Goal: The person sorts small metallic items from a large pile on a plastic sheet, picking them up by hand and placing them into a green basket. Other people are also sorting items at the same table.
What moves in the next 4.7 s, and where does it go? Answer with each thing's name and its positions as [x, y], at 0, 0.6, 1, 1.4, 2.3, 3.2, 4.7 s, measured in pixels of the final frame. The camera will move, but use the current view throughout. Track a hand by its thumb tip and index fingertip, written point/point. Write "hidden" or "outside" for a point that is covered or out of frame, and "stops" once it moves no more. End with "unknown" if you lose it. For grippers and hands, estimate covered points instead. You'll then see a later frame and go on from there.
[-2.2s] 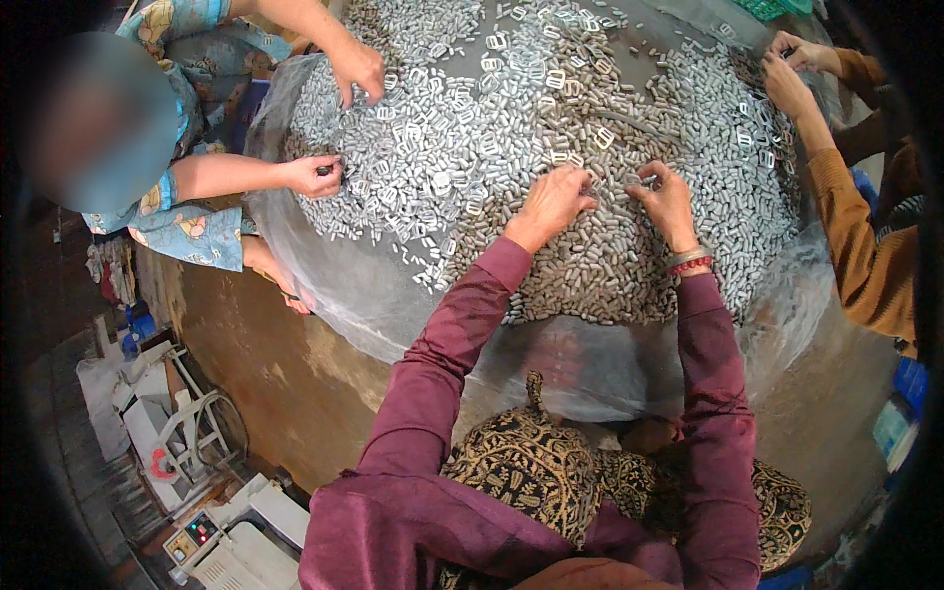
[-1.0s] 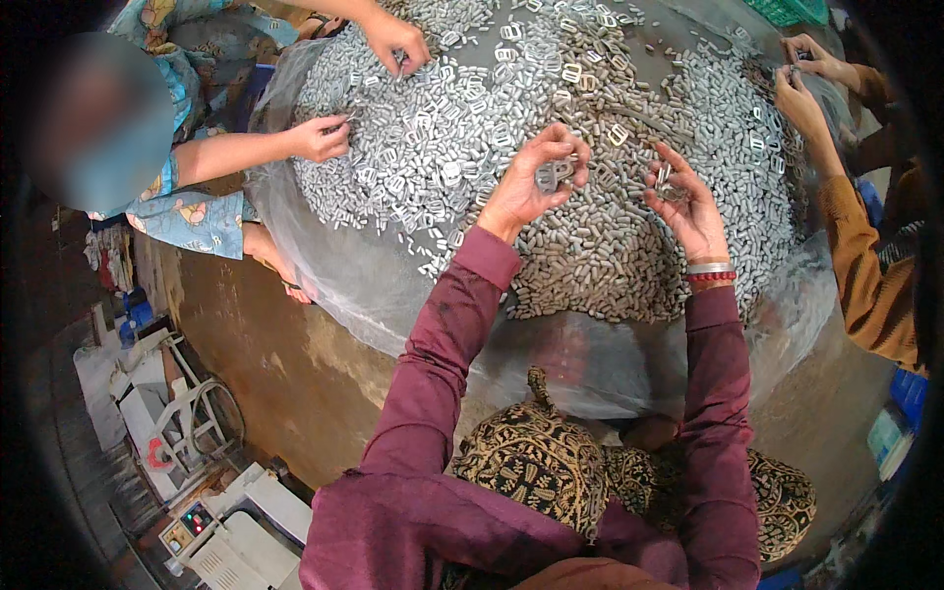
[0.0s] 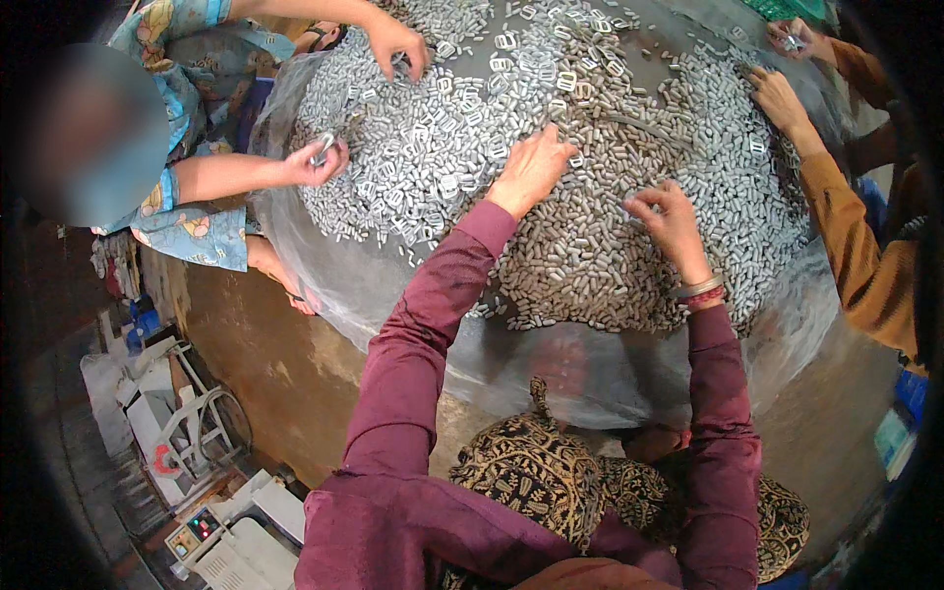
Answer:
handful of silver metal buckles: [531, 171] [497, 145] hidden hidden [507, 165] [558, 200] [399, 168]
handful of silver metal buckles: [649, 209] [669, 198] [620, 139] [627, 156] [643, 202] [642, 197] hidden
left hand: [565, 165]/[573, 149] [514, 127]/[520, 117] [583, 178]/[578, 170] [541, 219]/[518, 218] [531, 164]/[523, 168] [578, 210]/[570, 209] [360, 152]/[378, 136]
right hand: [630, 198]/[638, 204] [671, 165]/[660, 172] [612, 122]/[603, 101] [578, 159]/[561, 131] [651, 188]/[634, 178] [638, 205]/[643, 193] [621, 222]/[624, 209]

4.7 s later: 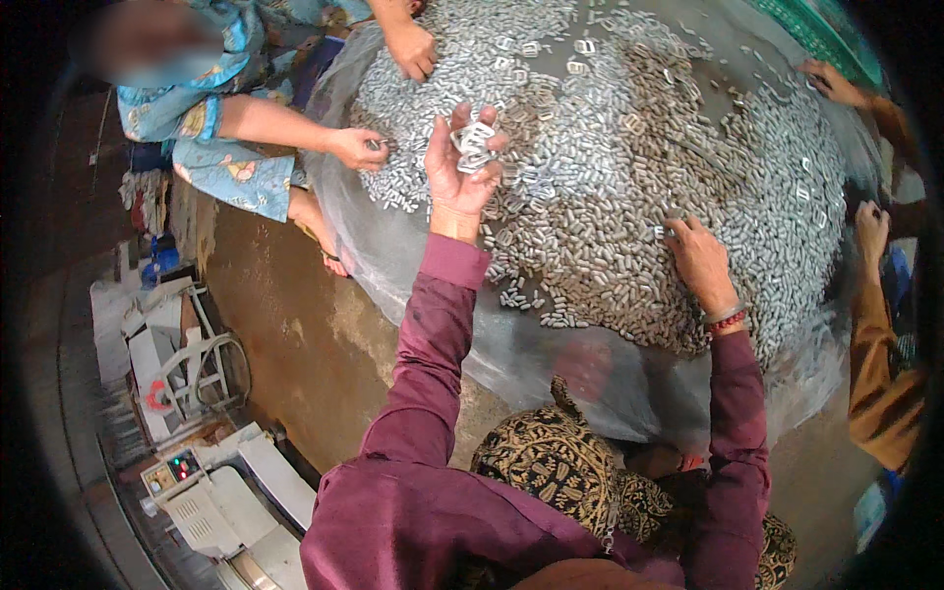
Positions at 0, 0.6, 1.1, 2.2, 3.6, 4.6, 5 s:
handful of silver metal buckles: [474, 146] [605, 180] [481, 198] [550, 201] [666, 237] [750, 229] [689, 241]
handful of silver metal buckles: hidden [710, 236] [686, 210] [695, 249] [675, 236] [750, 229] [689, 241]
left hand: [437, 123]/[458, 110] [617, 175]/[608, 173] [460, 181]/[478, 172] [549, 174]/[558, 183] [612, 225]/[605, 201] [628, 147]/[625, 118] [609, 169]/[616, 154]
right hand: [668, 241]/[673, 229] [719, 227]/[707, 194] [689, 183]/[671, 156] [702, 233]/[680, 197] [698, 215]/[673, 206] [779, 221]/[756, 189] [717, 220]/[694, 201]

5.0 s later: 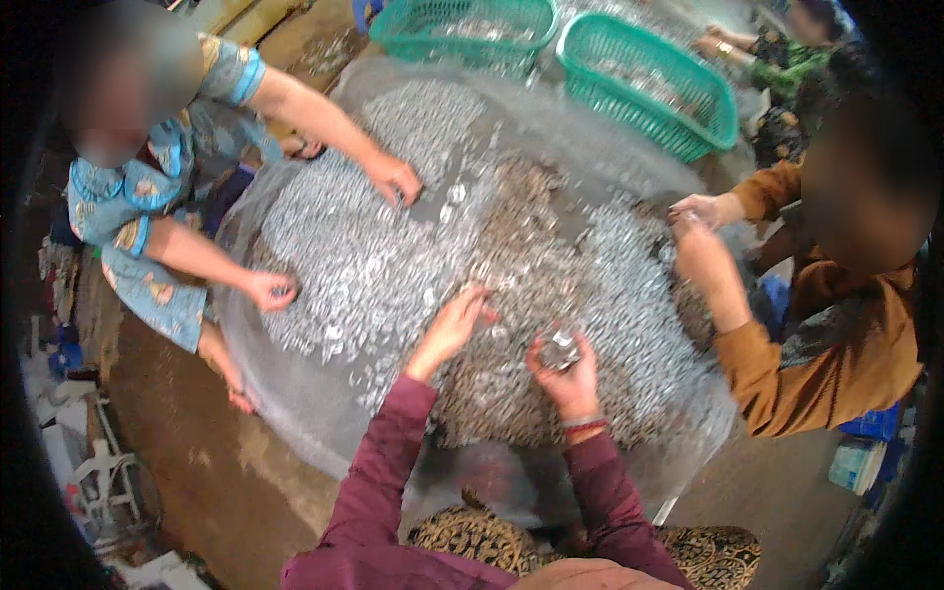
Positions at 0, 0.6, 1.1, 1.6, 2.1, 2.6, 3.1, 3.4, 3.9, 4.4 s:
handful of silver metal buckles: hidden hidden [498, 334] [441, 335] [465, 329] [451, 310] [436, 288] [438, 309] [442, 345] [463, 350]
handful of silver metal buckles: hidden hidden hidden hidden [505, 333] [574, 315] [492, 326] [514, 339] [552, 362] [543, 333]
left hand: [479, 303]/[485, 288] [479, 350]/[474, 346] [507, 337]/[494, 314] [442, 327]/[452, 313] [478, 330]/[466, 330] [507, 415]/[500, 400] [463, 296]/[455, 282] [479, 319]/[473, 306] [460, 324]/[464, 330] [483, 357]/[477, 351]
right hand: [580, 326]/[557, 315] [664, 157]/[658, 138] [549, 293]/[533, 283] [532, 332]/[533, 327] [502, 334]/[506, 315] [558, 296]/[552, 293] [516, 326]/[505, 308] [557, 351]/[540, 323] [546, 363]/[557, 351] [546, 339]/[541, 330]

